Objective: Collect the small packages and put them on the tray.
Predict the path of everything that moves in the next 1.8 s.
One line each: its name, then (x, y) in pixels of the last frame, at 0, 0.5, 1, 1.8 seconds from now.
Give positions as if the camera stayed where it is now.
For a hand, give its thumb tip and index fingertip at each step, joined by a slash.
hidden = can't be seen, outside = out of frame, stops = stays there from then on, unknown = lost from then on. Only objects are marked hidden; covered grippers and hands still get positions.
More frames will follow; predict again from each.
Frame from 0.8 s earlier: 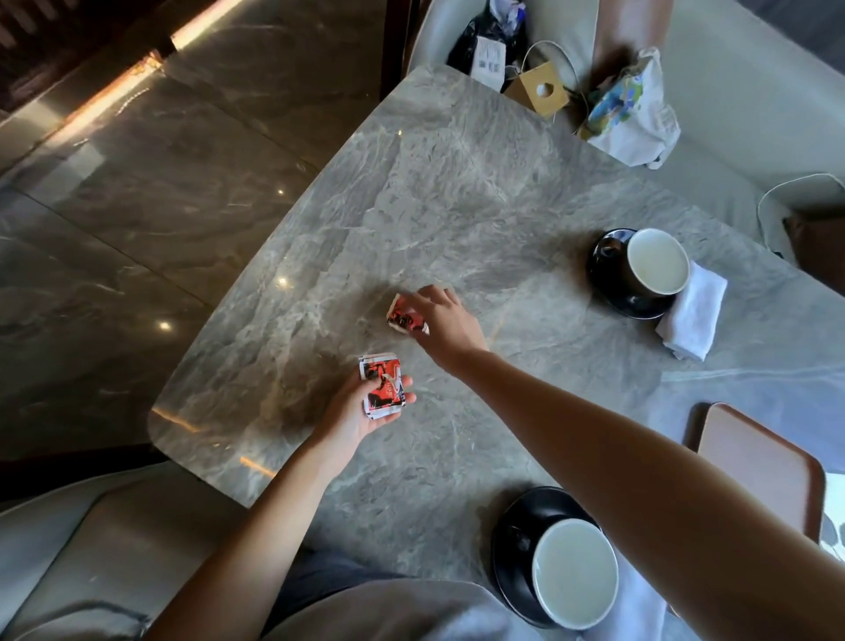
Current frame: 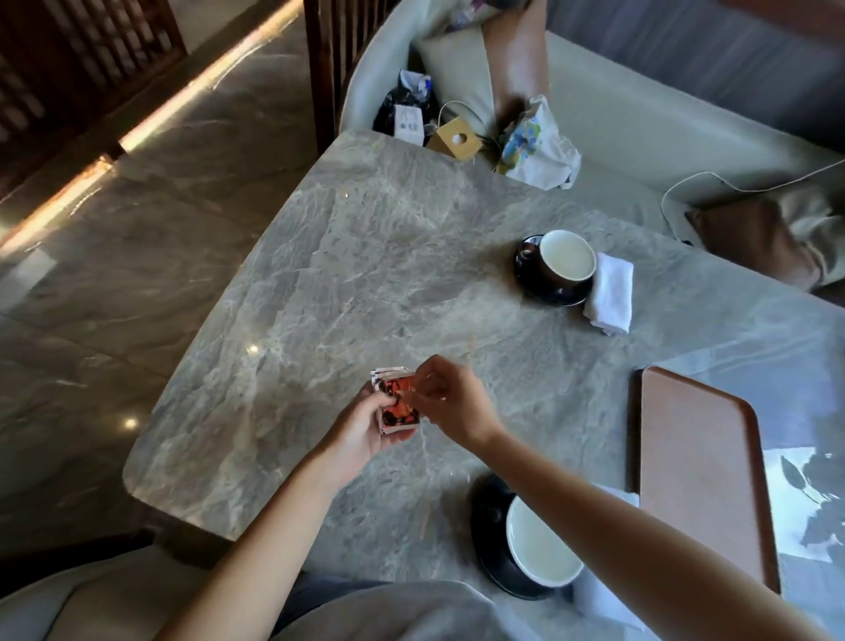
stack of small red packets: (392, 400) (484, 448) (609, 481) (692, 425)
left hand: (392, 399)/(407, 382) (490, 438)/(511, 430) (608, 470)/(634, 470) (707, 421)/(718, 425)
right hand: (409, 396)/(415, 387) (467, 465)/(488, 376) (615, 479)/(630, 417) (688, 425)/(677, 423)

